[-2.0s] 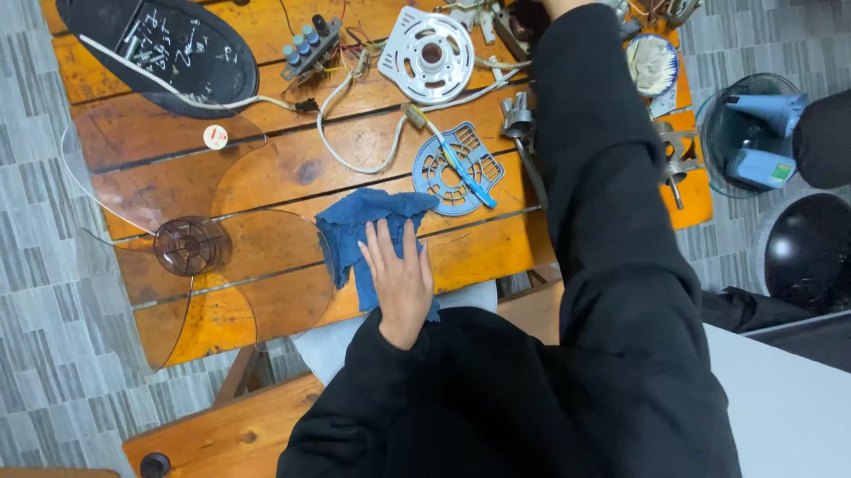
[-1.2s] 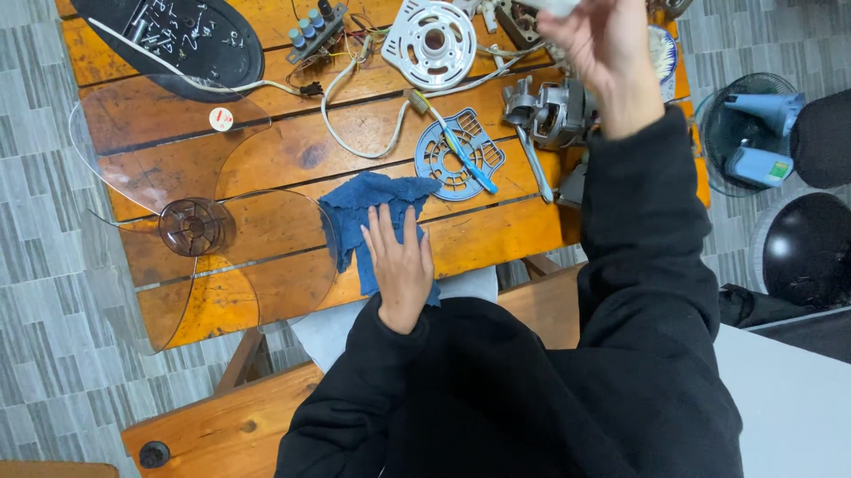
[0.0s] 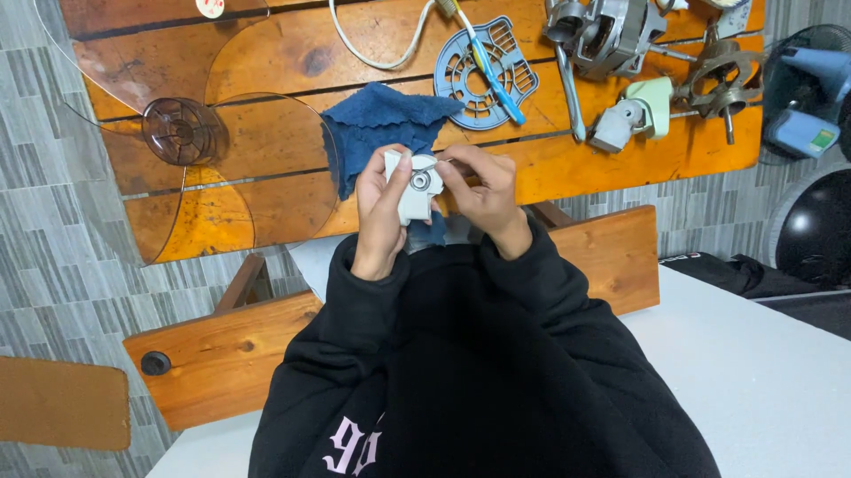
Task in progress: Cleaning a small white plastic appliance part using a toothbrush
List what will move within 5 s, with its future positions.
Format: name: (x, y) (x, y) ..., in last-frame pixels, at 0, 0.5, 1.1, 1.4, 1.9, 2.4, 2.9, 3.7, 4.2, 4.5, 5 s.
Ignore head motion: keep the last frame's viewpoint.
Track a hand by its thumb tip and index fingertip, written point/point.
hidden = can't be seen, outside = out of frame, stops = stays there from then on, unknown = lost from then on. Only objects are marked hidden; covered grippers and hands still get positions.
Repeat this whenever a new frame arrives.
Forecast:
small white plastic gearbox housing: (416, 186) (427, 205) (431, 207) (425, 197) (431, 202) (422, 191) (394, 179) (359, 180) (376, 180) (354, 180) (361, 180)
blue and yellow toothbrush: (484, 61) (484, 61) (484, 61) (484, 61) (484, 61) (484, 61) (481, 50) (423, 195) (423, 184) (418, 193) (422, 193)
left hand: (406, 157)/(411, 153) (424, 172)/(448, 174) (414, 177)/(448, 193) (425, 199)/(443, 171) (419, 188)/(445, 178) (399, 172)/(436, 164) (374, 167)/(395, 154) (368, 169)/(330, 146) (400, 172)/(343, 150) (381, 170)/(324, 153) (394, 175)/(337, 156)
right hand: (435, 159)/(434, 158) (442, 167)/(439, 166) (444, 194)/(445, 173) (440, 183)/(446, 162) (451, 223)/(454, 200) (556, 382)/(535, 382) (485, 77)/(495, 58) (428, 215)/(417, 174) (428, 214)/(421, 176) stops

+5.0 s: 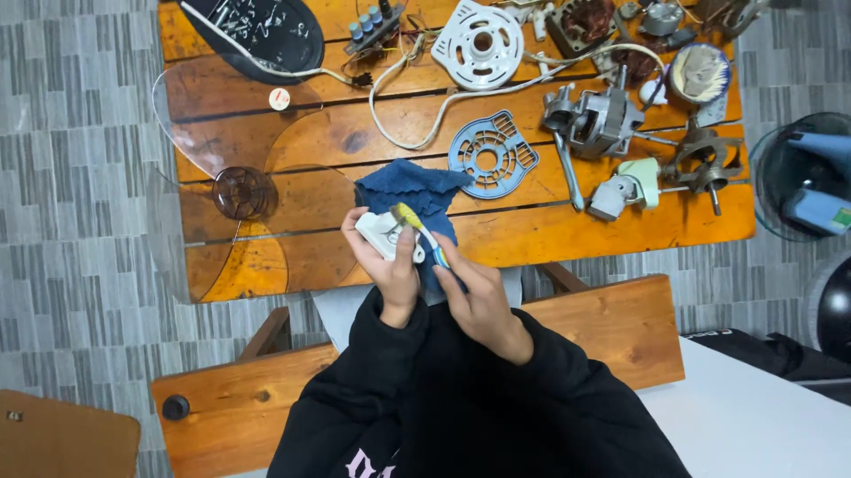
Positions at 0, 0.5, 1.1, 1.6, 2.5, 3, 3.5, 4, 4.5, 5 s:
small white plastic gearbox housing: (386, 235) (353, 230) (383, 226) (400, 235) (402, 246) (401, 243) (402, 251) (398, 243) stops
blue and yellow toothbrush: (436, 247) (426, 261) (456, 263) (449, 264) (461, 263) (463, 254) (465, 263) (471, 248) (453, 260) (453, 253)
left hand: (413, 232)/(367, 216) (391, 225)/(338, 210) (365, 205)/(392, 188) (388, 213)/(405, 198) (393, 219)/(414, 210) (394, 219)/(416, 210) (395, 220)/(417, 211) (383, 224)/(388, 207) (369, 229)/(373, 211) (370, 233)/(369, 212)
right hand: (441, 271)/(434, 238) (435, 279)/(430, 248) (451, 276)/(449, 250) (448, 272)/(444, 253) (469, 262)/(466, 242) (464, 265)/(463, 243) (470, 261)/(468, 240) (471, 260)/(470, 241) (462, 264)/(459, 243) (459, 258)/(458, 238)

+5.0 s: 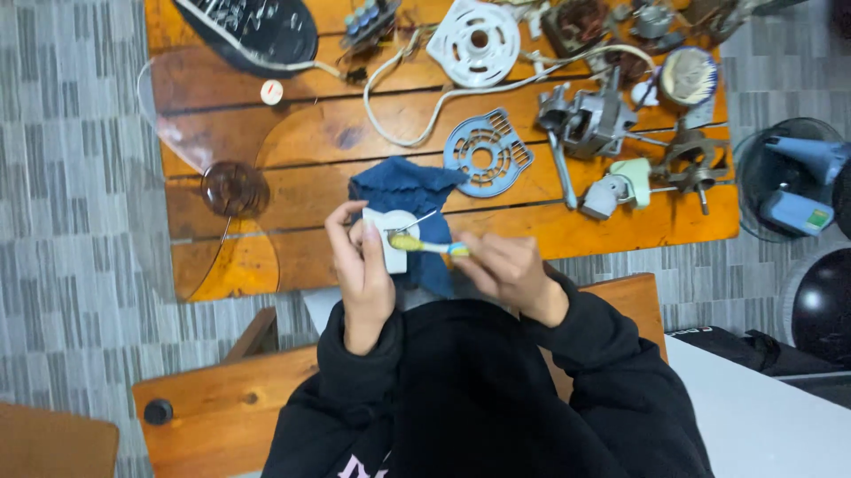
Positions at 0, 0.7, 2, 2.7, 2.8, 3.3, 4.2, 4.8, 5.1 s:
small white plastic gearbox housing: (391, 238) (388, 231) (420, 192) (406, 203) (393, 199) (414, 205) (424, 225) (406, 225) (404, 230)
blue and yellow toothbrush: (449, 248) (452, 238) (478, 213) (441, 236) (436, 248) (467, 207) (456, 198) (434, 257) (438, 252)
left hand: (365, 228)/(364, 207) (366, 217)/(364, 197) (398, 183)/(398, 160) (377, 209)/(383, 184) (371, 206)/(380, 183) (410, 204)/(402, 184) (412, 213)/(406, 182) (384, 195)/(406, 197) (377, 199)/(393, 200)
right hand: (456, 253)/(455, 234) (448, 252)/(453, 248) (470, 229)/(475, 207) (435, 246)/(436, 236) (433, 250)/(435, 241) (454, 216)/(449, 221) (464, 210)/(440, 216) (441, 267)/(436, 261) (441, 264)/(436, 263)

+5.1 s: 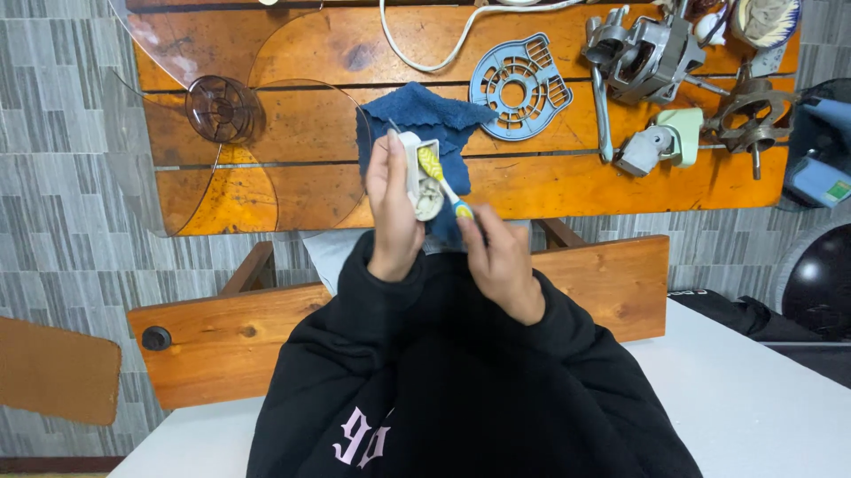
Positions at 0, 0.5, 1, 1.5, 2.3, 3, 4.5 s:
small white plastic gearbox housing: (422, 177) (411, 169) (412, 166) (413, 167) (412, 173) (404, 155) (383, 178)
blue and yellow toothbrush: (459, 204) (470, 189) (478, 195) (477, 196) (486, 171) (451, 200) (431, 212)
left hand: (394, 138)/(411, 140) (398, 130)/(411, 125) (403, 127)/(414, 126) (406, 130)/(415, 130) (415, 142)/(423, 150) (356, 129)/(393, 117) (348, 143)/(366, 144)
right hand: (461, 218)/(456, 216) (481, 207)/(488, 199) (491, 211)/(498, 200) (498, 202)/(505, 195) (514, 174)/(507, 161) (460, 219)/(474, 231) (440, 226)/(453, 225)

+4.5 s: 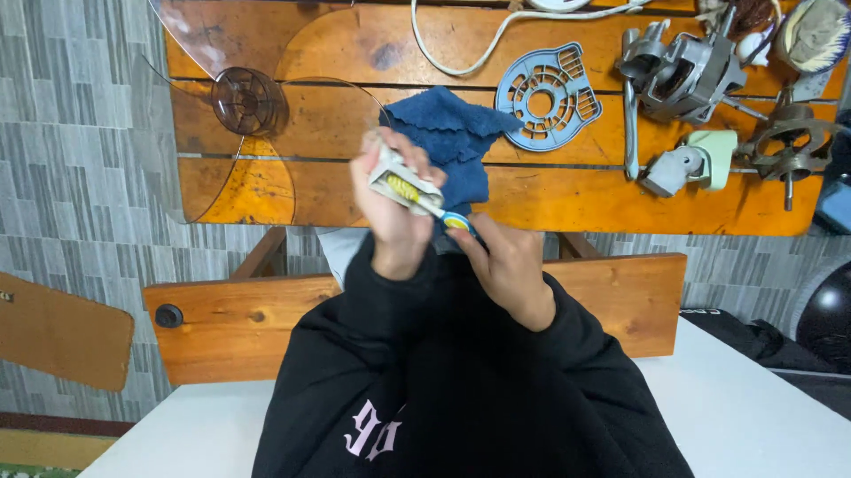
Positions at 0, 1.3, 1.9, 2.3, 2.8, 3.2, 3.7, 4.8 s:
small white plastic gearbox housing: (403, 181) (383, 164) (414, 180) (385, 165) (428, 185) (422, 176) stops
blue and yellow toothbrush: (448, 218) (472, 211) (449, 216) (441, 209) (454, 230) (460, 218) (458, 201) (453, 211)
left hand: (371, 143)/(389, 145) (348, 128)/(371, 132) (361, 134)/(391, 140) (348, 141)/(379, 145) (404, 163)/(421, 141) (399, 153)/(397, 141) (400, 126)/(411, 126) (386, 114)/(412, 132)
right hand: (456, 232)/(470, 232) (478, 231)/(490, 223) (455, 225)/(463, 224) (447, 224)/(450, 230) (462, 229)/(463, 263) (456, 225)/(467, 222) (454, 212)/(468, 208) (458, 224)/(462, 236)

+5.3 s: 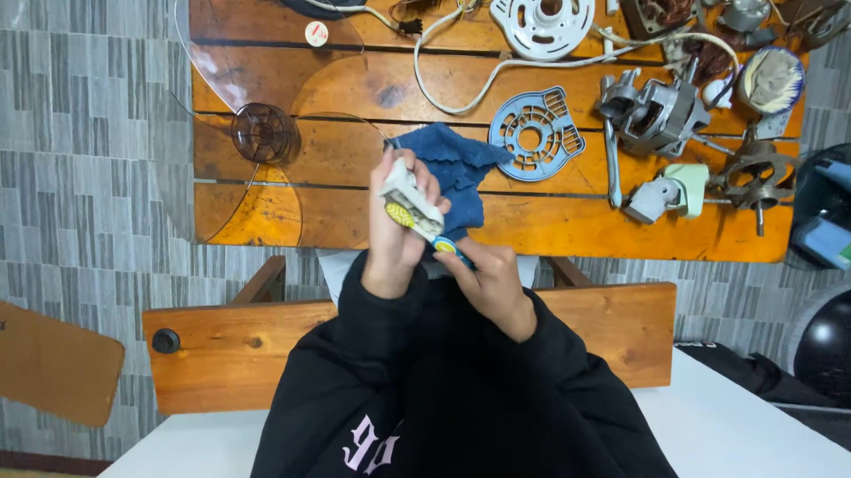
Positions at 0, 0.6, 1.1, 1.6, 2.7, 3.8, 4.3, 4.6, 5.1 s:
small white plastic gearbox housing: (411, 198) (389, 190) (400, 195) (407, 184) (411, 191) (387, 195) (393, 193) (402, 191) (432, 199)
blue and yellow toothbrush: (440, 243) (442, 238) (448, 232) (459, 225) (460, 230) (438, 246) (449, 246) (469, 249) (484, 249)
left hand: (381, 154)/(405, 165) (366, 152)/(395, 163) (369, 152)/(397, 162) (396, 159)/(396, 139) (397, 196)/(415, 168) (327, 165)/(383, 192) (330, 162)/(388, 188) (364, 164)/(422, 186) (393, 151)/(421, 197)
right hand: (445, 255)/(456, 267) (442, 250)/(459, 259) (448, 244)/(463, 253) (461, 238)/(464, 245) (459, 236)/(462, 261) (442, 255)/(453, 270) (455, 259)/(473, 274) (471, 261)/(491, 275) (490, 263)/(510, 275)

